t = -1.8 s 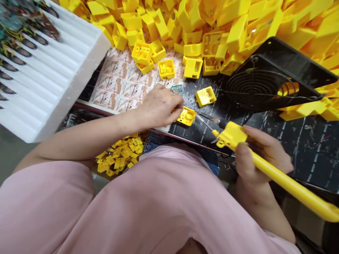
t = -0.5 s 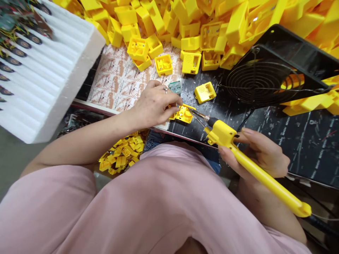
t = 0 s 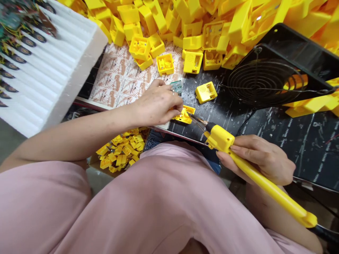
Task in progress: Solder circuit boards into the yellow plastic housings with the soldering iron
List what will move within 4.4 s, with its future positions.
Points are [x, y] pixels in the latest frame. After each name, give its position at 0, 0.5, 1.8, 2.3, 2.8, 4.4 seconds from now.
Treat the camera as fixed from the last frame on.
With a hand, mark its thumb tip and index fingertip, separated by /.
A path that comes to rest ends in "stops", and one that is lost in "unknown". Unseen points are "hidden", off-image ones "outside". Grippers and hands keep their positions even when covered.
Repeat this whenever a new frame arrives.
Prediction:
yellow soldering iron: [222, 140] [217, 142] hidden hidden [252, 115] [264, 119]
yellow plastic housing: [206, 92] [206, 92] [206, 92] [187, 87] [188, 102] [188, 102]
left hand: [176, 110]/[175, 113] [175, 113]/[172, 117] [187, 108]/[183, 104] [198, 83]/[192, 78] [174, 89]/[172, 84] [179, 96]/[182, 96]
right hand: [216, 146]/[227, 151] [210, 153]/[227, 154] unknown

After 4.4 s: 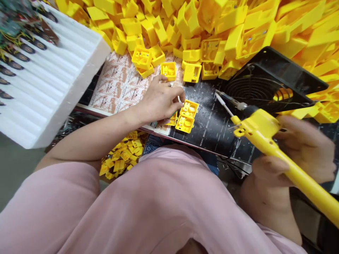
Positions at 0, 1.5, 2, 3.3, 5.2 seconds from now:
yellow soldering iron: [260, 129] [226, 128] [218, 131] [228, 125] [237, 135]
yellow plastic housing: [171, 119] [171, 119] [171, 119] [171, 119] [107, 146]
yellow plastic housing: [185, 123] [185, 123] [185, 123] [185, 123] [125, 152]
yellow plastic housing: [189, 109] [189, 109] [189, 109] [189, 109] [118, 140]
left hand: [180, 103]/[183, 104] [175, 111]/[175, 113] [176, 110]/[176, 112] [180, 104]/[180, 104] [122, 143]/[135, 134]
right hand: [257, 152]/[290, 116] [223, 139]/[228, 142] [215, 140]/[220, 132] [223, 135]/[243, 121] [224, 144]/[247, 133]

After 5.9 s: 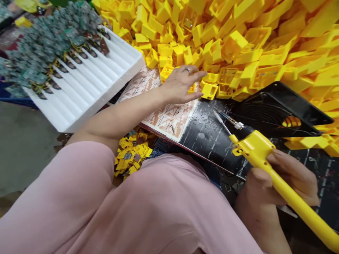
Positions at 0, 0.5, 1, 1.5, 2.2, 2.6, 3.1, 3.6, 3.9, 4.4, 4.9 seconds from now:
yellow soldering iron: [255, 148] [256, 134] [218, 117] [227, 117] [220, 120] [210, 121] [227, 126] [225, 122] [226, 123] [230, 125] [233, 127]
yellow plastic housing: [167, 74] [182, 116] [179, 118] [183, 126] [191, 130] [191, 130] [207, 135] [201, 133] stops
yellow plastic housing: [211, 78] [195, 125] [199, 127] [209, 131] [205, 134] hidden hidden hidden [213, 139] stops
yellow plastic housing: [169, 73] [169, 73] [169, 73] [169, 73] [187, 104] [188, 118] [193, 126] [187, 126] stops
yellow plastic housing: hidden hidden hidden hidden hidden [166, 94] [165, 95] [165, 96] [169, 109] [180, 126] [180, 126]
yellow plastic housing: [181, 73] [181, 73] [181, 73] [181, 73] [188, 90] [192, 97] stops
left hand: [200, 95]/[206, 76] [186, 137]/[198, 137] [182, 127]/[185, 113] [180, 133]/[187, 119] [189, 112]/[194, 103] [169, 103]/[176, 92] [194, 136]/[190, 118] [165, 100]/[166, 85] [171, 108]/[167, 101] [135, 46]/[125, 53] [86, 16]/[88, 25]
right hand: [245, 161]/[282, 151] [226, 145]/[227, 137] [198, 133]/[199, 125] [208, 137]/[211, 128] [200, 136]/[203, 128] [191, 139]/[191, 128] [202, 144]/[206, 130] [202, 140]/[207, 128] [203, 140]/[207, 126] [204, 139]/[215, 124] [211, 134]/[217, 124]

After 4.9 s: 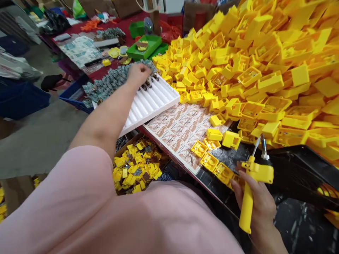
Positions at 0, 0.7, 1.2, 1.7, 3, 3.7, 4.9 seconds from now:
yellow soldering iron: [257, 174] [210, 136] [218, 157] [229, 186] hidden [223, 191] hidden
small wired circuit board: hidden [189, 137] hidden hidden hidden hidden [184, 153]
left hand: [150, 67]/[148, 71] [190, 140]/[188, 141] [194, 148]/[193, 149] [195, 149]/[194, 151] [193, 152]/[192, 153] [193, 153]/[189, 153] [181, 85]/[177, 89]
right hand: [231, 174]/[240, 165] [200, 152]/[195, 143] unknown

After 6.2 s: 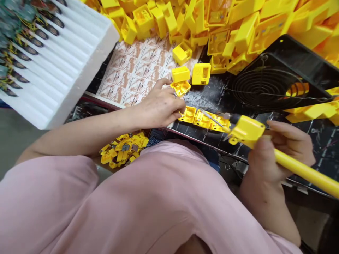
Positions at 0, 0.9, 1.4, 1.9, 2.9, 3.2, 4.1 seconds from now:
yellow soldering iron: [247, 132] [215, 136] [217, 137] [225, 130] [225, 128] [227, 127] [233, 134]
right hand: [256, 134]/[278, 121] [219, 146]/[227, 150] [219, 144]/[225, 150] [222, 140]/[237, 126] [222, 138]/[235, 129] [223, 137]/[248, 122] [230, 141]/[256, 129]

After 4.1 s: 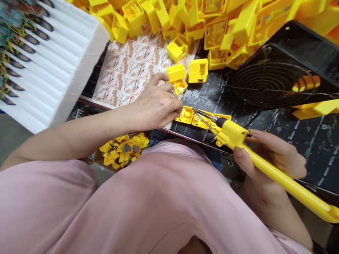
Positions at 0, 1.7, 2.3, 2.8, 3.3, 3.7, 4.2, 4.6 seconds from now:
yellow soldering iron: [233, 135] [243, 119] [216, 101] [245, 124] [277, 132] [255, 139] [224, 137] [240, 138]
small wired circuit board: hidden hidden outside [176, 123] [176, 123] hidden hidden hidden
left hand: [179, 109]/[173, 115] outside/[59, 11] outside [173, 83]/[178, 84] [179, 111]/[179, 113] [187, 109]/[187, 111] [187, 111]/[184, 114] [186, 111]/[183, 114]
right hand: [230, 143]/[258, 131] [219, 130]/[213, 123] [192, 127]/[195, 109] [219, 131]/[222, 135] [271, 147]/[320, 124] [252, 146]/[283, 132] [218, 146]/[231, 151] [233, 147]/[245, 154]

